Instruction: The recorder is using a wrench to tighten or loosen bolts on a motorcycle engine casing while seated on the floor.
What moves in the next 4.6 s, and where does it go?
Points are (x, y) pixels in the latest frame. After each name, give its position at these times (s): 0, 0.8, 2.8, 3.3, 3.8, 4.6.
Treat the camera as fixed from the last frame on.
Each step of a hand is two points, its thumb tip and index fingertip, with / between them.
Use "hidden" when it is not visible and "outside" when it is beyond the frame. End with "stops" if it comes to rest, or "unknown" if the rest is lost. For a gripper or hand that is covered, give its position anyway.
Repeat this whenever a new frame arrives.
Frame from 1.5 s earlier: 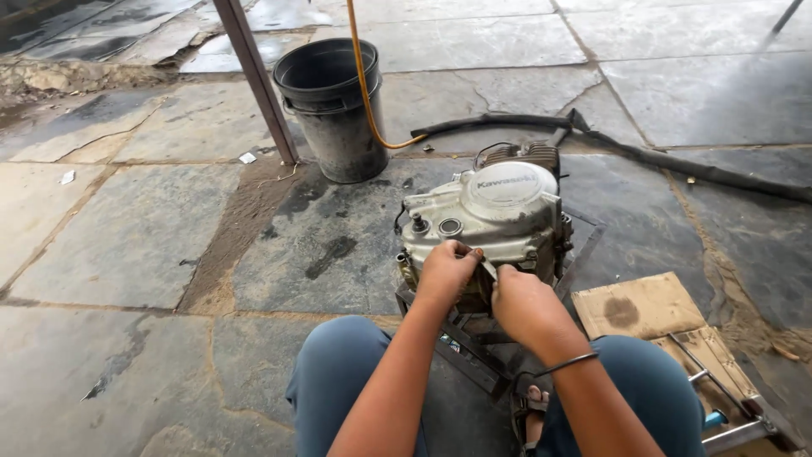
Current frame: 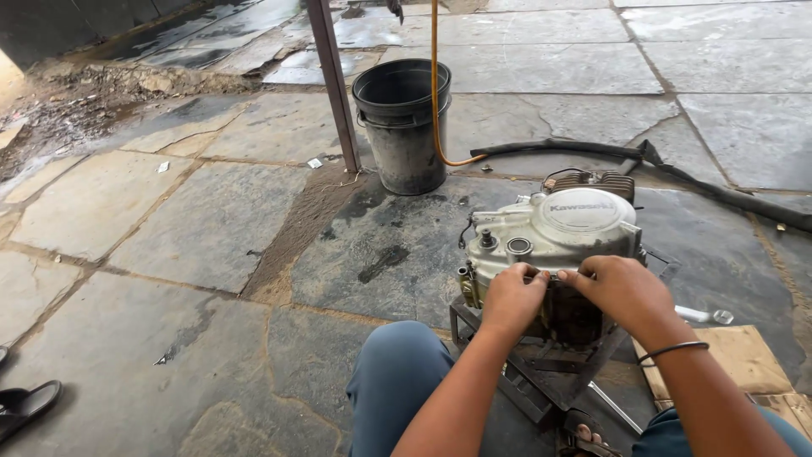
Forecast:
long silver ring wrench: (641, 300) (636, 309) (581, 307) (598, 255) (651, 261) (572, 336)
left hand: (545, 273)/(534, 275) (546, 272)/(536, 279) (561, 295)/(556, 295) (520, 258)/(528, 267) (525, 248)/(518, 245) (534, 291)/(555, 272)

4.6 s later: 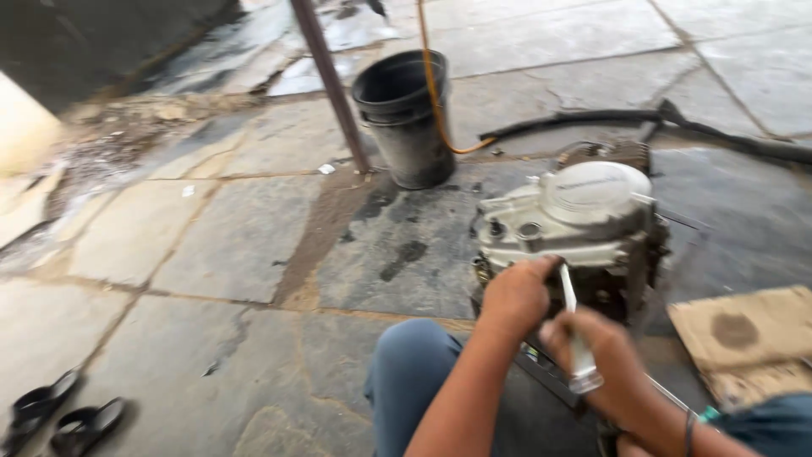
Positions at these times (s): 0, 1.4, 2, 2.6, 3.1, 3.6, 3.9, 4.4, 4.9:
long silver ring wrench: (575, 324) (655, 255) (643, 252) (564, 333) (683, 252) (649, 255) (649, 269) (564, 325) (671, 257)
left hand: (534, 281)/(554, 258) (551, 262)/(551, 257) (549, 276)/(547, 262) (557, 271)/(563, 260) (559, 268)/(549, 250) (542, 277)/(547, 257) (541, 280)/(548, 265) (561, 265)/(549, 255) (574, 278)/(560, 269)
right hand: (563, 328)/(563, 329) (716, 210)/(680, 240) (707, 220)/(678, 245) (540, 394)/(550, 390) (766, 229)/(729, 245) (708, 233)/(679, 247) (680, 263)/(664, 273) (554, 347)/(562, 348) (725, 219)/(696, 250)

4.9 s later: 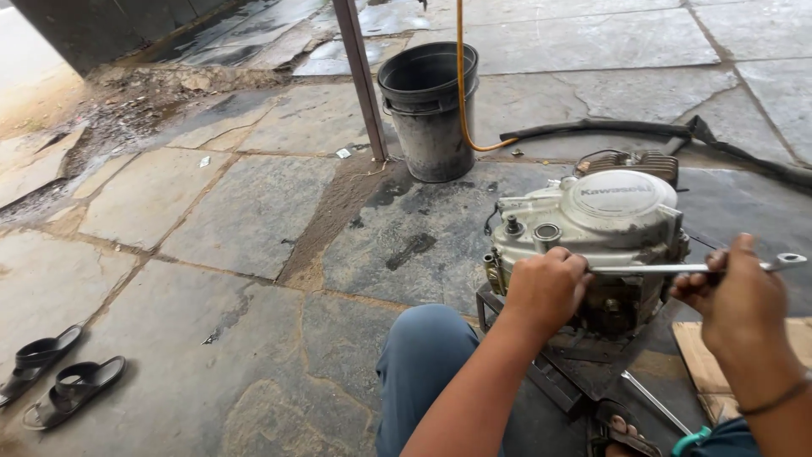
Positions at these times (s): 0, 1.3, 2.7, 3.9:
long silver ring wrench: (691, 268) (678, 261) (683, 256) (577, 332)
left hand: (591, 279)/(577, 269) (564, 272)/(571, 271) (574, 272)/(577, 265) (569, 289)/(583, 273)
right hand: (752, 235)/(718, 263) (726, 230)/(703, 259) (724, 235)/(702, 249) (550, 336)/(563, 327)

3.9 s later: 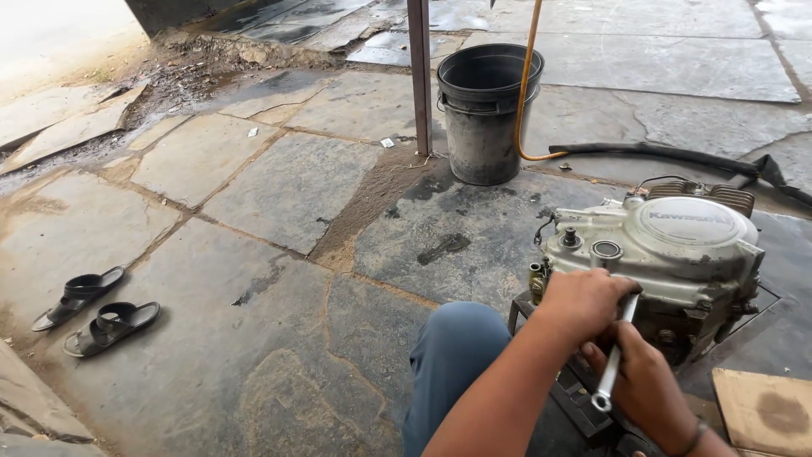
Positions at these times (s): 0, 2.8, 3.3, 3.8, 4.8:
long silver ring wrench: (617, 348) (702, 295) (624, 313) (703, 285) (745, 284)
left hand: (615, 303)/(633, 288) (619, 289)/(624, 290) (634, 299)/(630, 283) (629, 282)/(632, 279) (627, 278)/(632, 259)

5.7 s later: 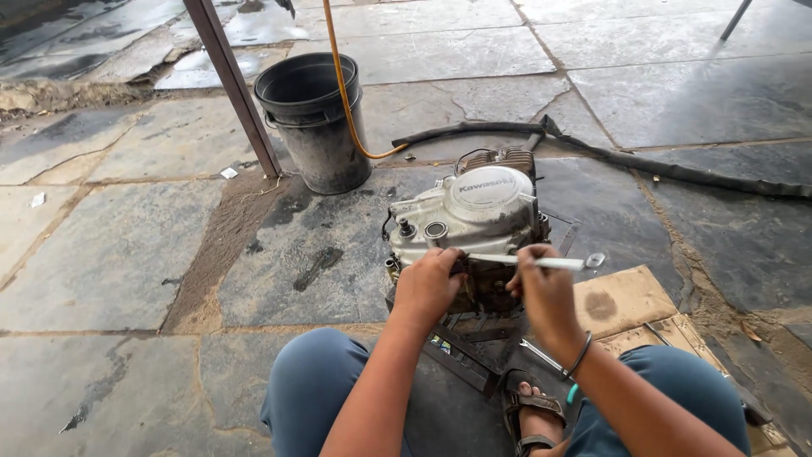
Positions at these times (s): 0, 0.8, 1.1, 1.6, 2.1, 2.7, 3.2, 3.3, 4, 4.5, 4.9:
long silver ring wrench: (530, 261) (484, 290) (528, 246) (530, 240) (532, 243) (464, 320) (533, 254) (531, 250) (460, 313) (535, 256) (534, 244)
left hand: (461, 278)/(456, 254) (460, 259)/(454, 246) (460, 264)/(459, 246) (467, 264)/(464, 251) (467, 267)/(464, 257) (470, 262)/(466, 244) (461, 267)/(462, 250) (460, 273)/(461, 251) (464, 274)/(468, 254) (463, 266)/(466, 247) (456, 270)/(461, 248)
right hand: (520, 255)/(515, 263) (490, 308)/(494, 308) (560, 235)/(543, 244) (564, 222)/(549, 234) (557, 230)/(545, 240) (441, 334)/(459, 331) (546, 232)/(523, 249) (545, 233)/(523, 249) (437, 346)/(451, 339) (561, 250)/(537, 251) (562, 238)/(548, 230)

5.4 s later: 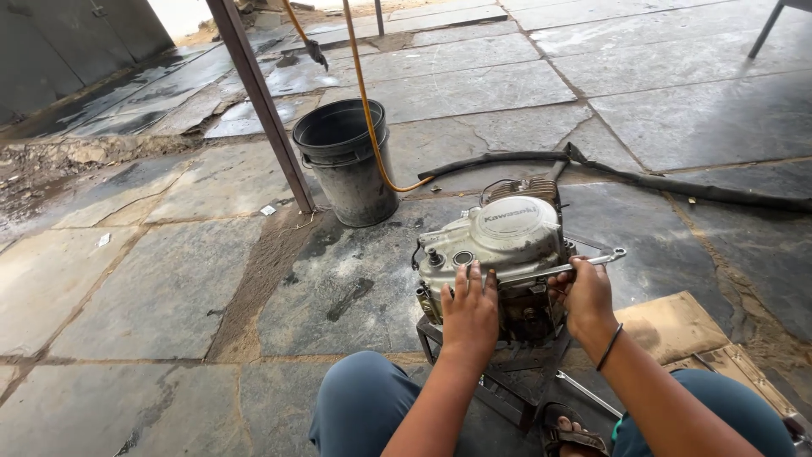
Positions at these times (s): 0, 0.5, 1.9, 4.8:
long silver ring wrench: (560, 269) (488, 338) (559, 264) (545, 277)
left hand: (486, 305)/(487, 270) (486, 296)/(489, 282) (483, 291)/(486, 291) (479, 297)/(480, 282)
right hand: (575, 262)/(572, 261) (462, 372)/(476, 369) (586, 246)/(574, 257) unknown

